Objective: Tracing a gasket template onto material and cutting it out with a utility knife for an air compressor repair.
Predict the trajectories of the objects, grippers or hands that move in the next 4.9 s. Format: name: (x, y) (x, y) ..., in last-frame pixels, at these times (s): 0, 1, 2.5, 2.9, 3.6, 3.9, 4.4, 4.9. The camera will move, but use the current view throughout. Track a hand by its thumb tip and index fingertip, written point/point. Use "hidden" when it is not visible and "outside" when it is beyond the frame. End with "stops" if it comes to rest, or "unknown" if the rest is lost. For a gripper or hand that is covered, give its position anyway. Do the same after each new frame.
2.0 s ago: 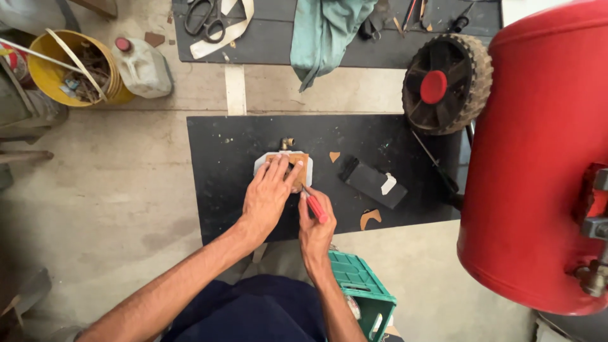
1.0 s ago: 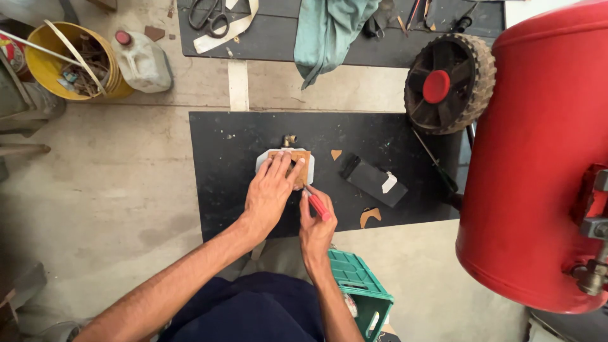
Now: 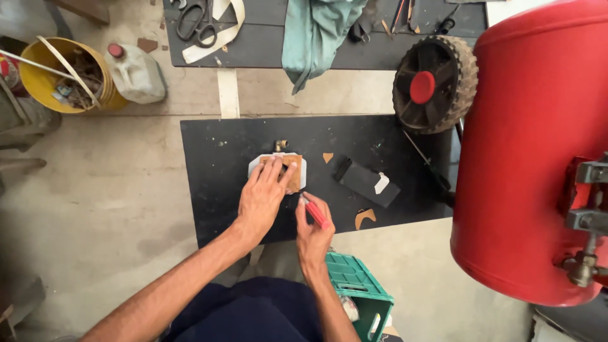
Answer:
right hand: (300, 199)/(302, 194) (301, 191)/(302, 187) (298, 194)/(300, 188) (298, 195)/(300, 189) (298, 195)/(300, 192) (296, 198)/(299, 194) (297, 198)/(299, 194) (312, 204)/(314, 197)

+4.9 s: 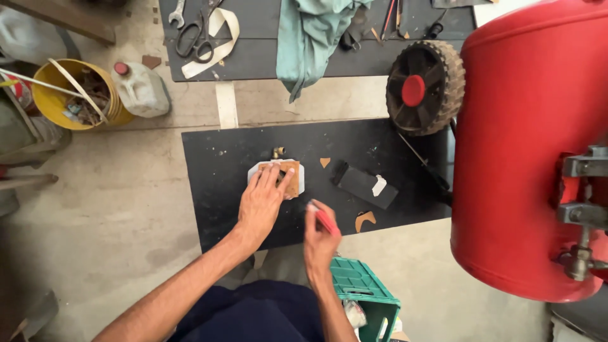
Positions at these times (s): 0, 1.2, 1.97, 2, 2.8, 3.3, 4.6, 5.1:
red-handled utility knife: (324, 219) (311, 184) (303, 164) (304, 164) (309, 165) (318, 190) (301, 187) (301, 188)
left hand: (288, 196)/(291, 173) (292, 194)/(278, 174) (283, 193)/(271, 168) (282, 194)/(272, 168) (283, 203)/(286, 169) (280, 202)/(284, 169) (272, 206)/(283, 168) (274, 208)/(283, 170)
right hand: (310, 208)/(312, 201) (294, 182)/(308, 178) (289, 168)/(301, 158) (289, 168)/(302, 158) (299, 163)/(306, 154) (305, 181)/(307, 176) (289, 176)/(291, 171) (288, 177)/(290, 173)

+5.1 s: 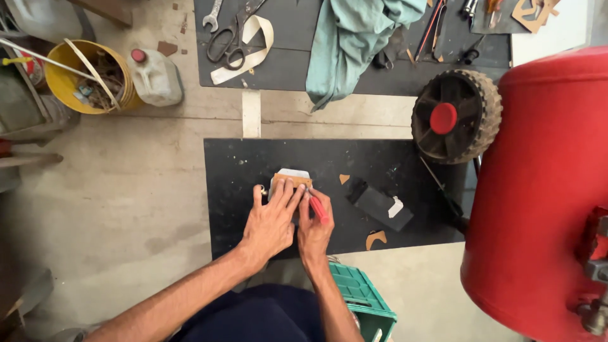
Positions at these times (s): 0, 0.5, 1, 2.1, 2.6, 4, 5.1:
red-handled utility knife: (318, 208) (316, 213) (317, 218) (340, 217) (321, 218) (355, 230) (354, 227)
brown cut-out gasket: (291, 190) (291, 191) (292, 192) (292, 197) (293, 195) (294, 196) (295, 202)
left hand: (288, 224)/(302, 187) (287, 223)/(302, 187) (285, 221)/(302, 187) (284, 223)/(304, 188) (285, 223)/(305, 188) (287, 227)/(308, 190) (258, 194)/(266, 179)
right hand: (306, 196)/(309, 192) (306, 198)/(308, 194) (306, 201)/(308, 197) (320, 199)/(325, 193) (310, 203)/(314, 193) (322, 206)/(326, 197) (328, 227)/(340, 219)

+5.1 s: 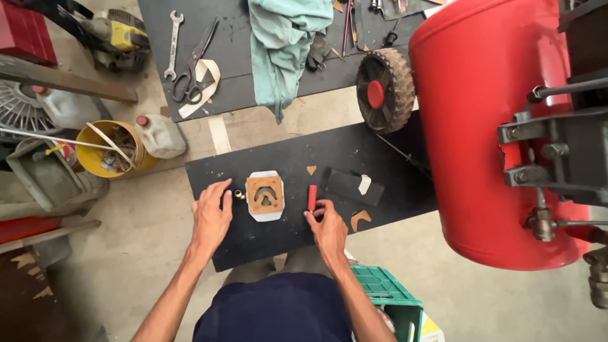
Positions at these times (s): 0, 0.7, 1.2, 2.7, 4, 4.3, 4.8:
brown cut-out gasket: (265, 195) (261, 212) (259, 220) (261, 219) (232, 267) (231, 278) (222, 315)
silver cylinder head with brass fitting: (265, 197) (261, 213) (260, 219) (263, 215) stops
left hand: (230, 194)/(235, 180) (254, 240)/(254, 233) (287, 263)/(283, 241) (244, 229)/(241, 223) (252, 275)/(258, 267) (250, 286)/(258, 281) (216, 339)/(242, 303)
right hand: (305, 214)/(316, 205) (296, 218)/(291, 211) (287, 198)/(285, 191) (290, 226)/(294, 219) (270, 280)/(267, 272) (263, 295)/(259, 291) (270, 303)/(268, 301)

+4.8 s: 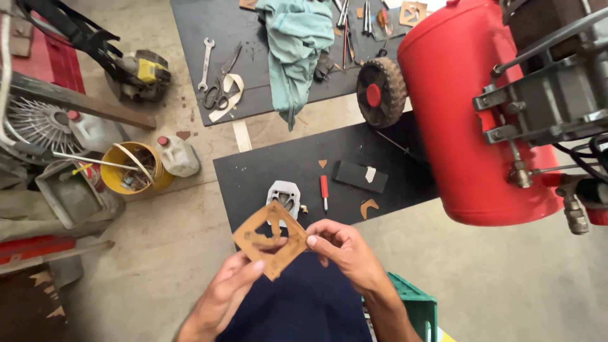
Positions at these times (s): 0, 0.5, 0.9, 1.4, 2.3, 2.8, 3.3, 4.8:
brown cut-out gasket: (272, 239) (276, 284) (286, 326) (333, 320) (355, 237) (330, 229) (338, 243) (398, 218)
left hand: (267, 261)/(282, 243) (285, 296)/(288, 254) (300, 321)/(297, 305) (340, 309)/(329, 288) (341, 221)/(339, 206) (333, 219)/(330, 210) (347, 231)/(341, 224) (351, 253)/(349, 246)
right hand: (306, 239)/(304, 240) (307, 275)/(303, 271) (313, 316)/(330, 315) (356, 299)/(389, 299) (372, 226)/(365, 220) (363, 227)/(355, 218) (365, 232)/(361, 236) (375, 242)/(376, 228)

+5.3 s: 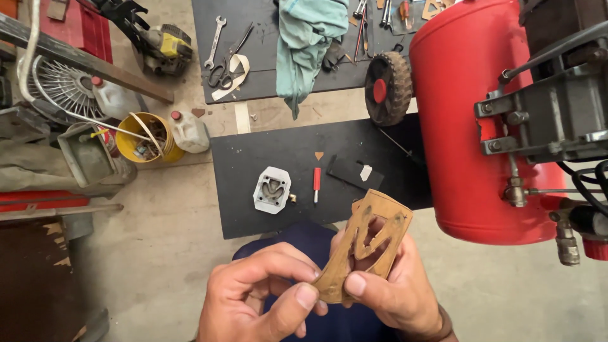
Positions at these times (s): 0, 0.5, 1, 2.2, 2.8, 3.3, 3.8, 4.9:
brown cut-out gasket: (367, 246) (367, 248) (353, 244) (378, 241) (378, 232) (377, 229) (375, 225) (356, 273)
left hand: (314, 290)/(317, 285) (315, 293)/(317, 287) (317, 299)/(317, 293) (311, 256)/(307, 254) (316, 254)/(315, 256) (312, 252)/(311, 256) (312, 250)/(311, 256) (289, 281)/(300, 281)
right hand: (348, 279)/(341, 262) (346, 282)/(342, 272) (339, 277)/(332, 271) (336, 266)/(345, 239) (332, 258)/(351, 227) (330, 255)/(339, 232) (330, 248)/(341, 227) (368, 291)/(368, 286)

